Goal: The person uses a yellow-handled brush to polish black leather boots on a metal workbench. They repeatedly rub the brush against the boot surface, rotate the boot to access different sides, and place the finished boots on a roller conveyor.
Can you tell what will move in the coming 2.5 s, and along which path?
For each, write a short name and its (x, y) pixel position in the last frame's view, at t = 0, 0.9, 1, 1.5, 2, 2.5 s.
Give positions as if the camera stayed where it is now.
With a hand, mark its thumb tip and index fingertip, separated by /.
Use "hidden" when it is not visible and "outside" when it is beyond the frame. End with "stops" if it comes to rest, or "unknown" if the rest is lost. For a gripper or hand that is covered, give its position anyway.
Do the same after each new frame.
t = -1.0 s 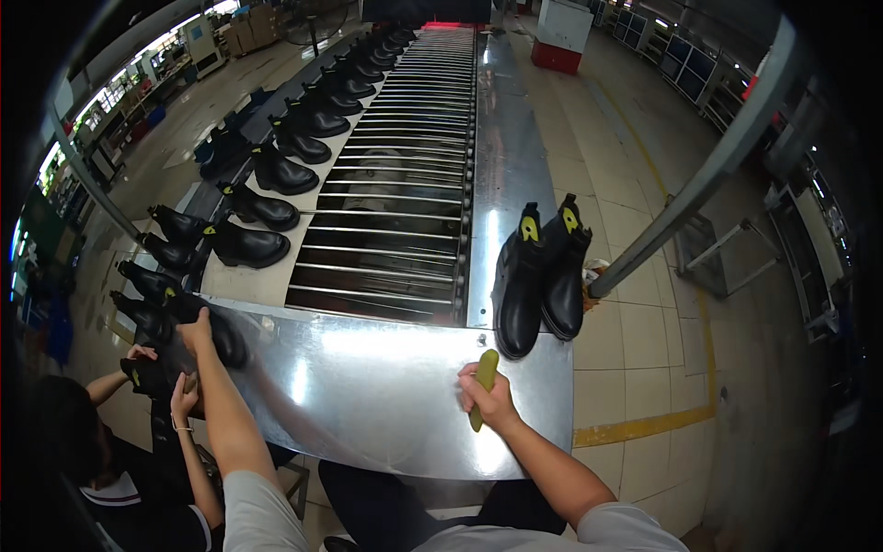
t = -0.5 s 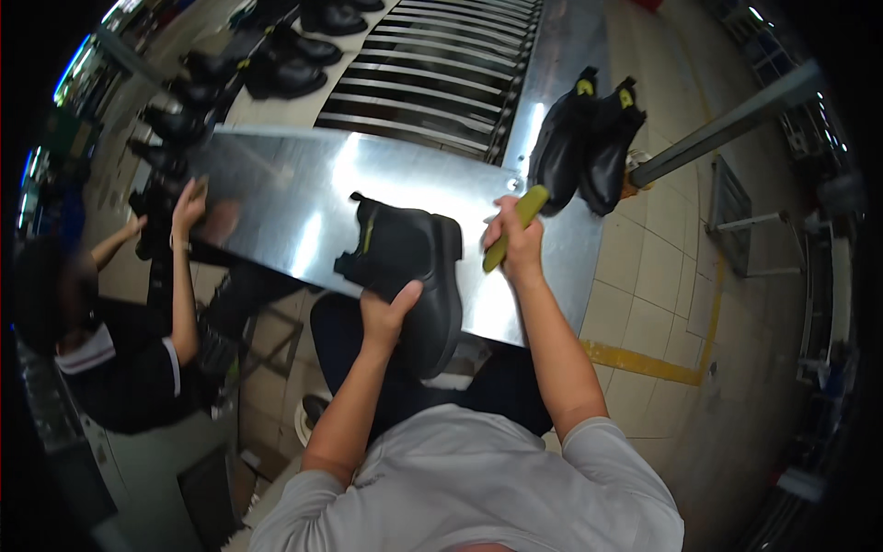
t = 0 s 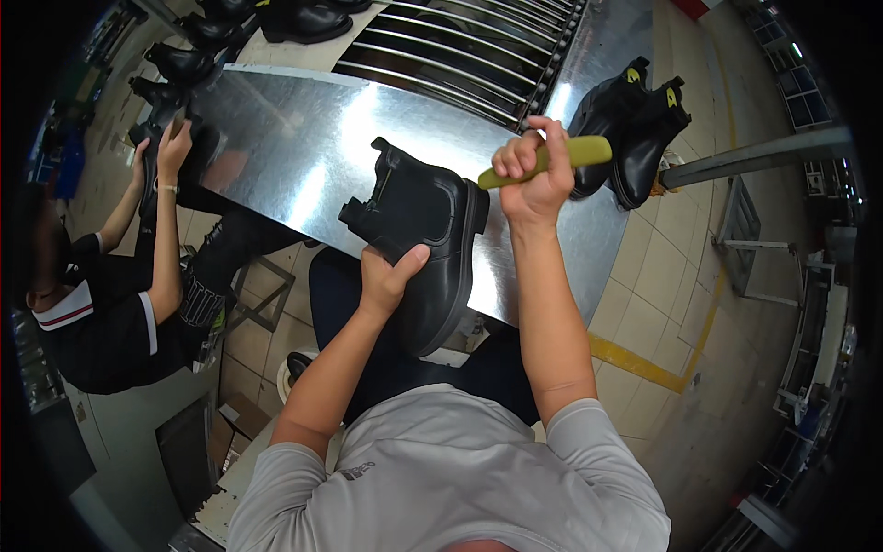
black leather boot: (425, 241) (428, 242) (428, 241) (428, 247) (416, 244) (386, 275)
yellow-handled brush: (544, 160) (525, 253) (526, 250) (511, 264) (472, 402) (516, 232)
left hand: (421, 249)/(421, 237) (431, 248)/(430, 237) (432, 246)/(431, 237) (434, 248)/(430, 237) (414, 257)/(408, 230) (391, 316)/(373, 267)
right hand: (557, 128)/(533, 128) (555, 236)/(507, 243) (564, 229)/(512, 243) (509, 257)/(481, 258) (427, 406)/(422, 383) (524, 194)/(499, 203)

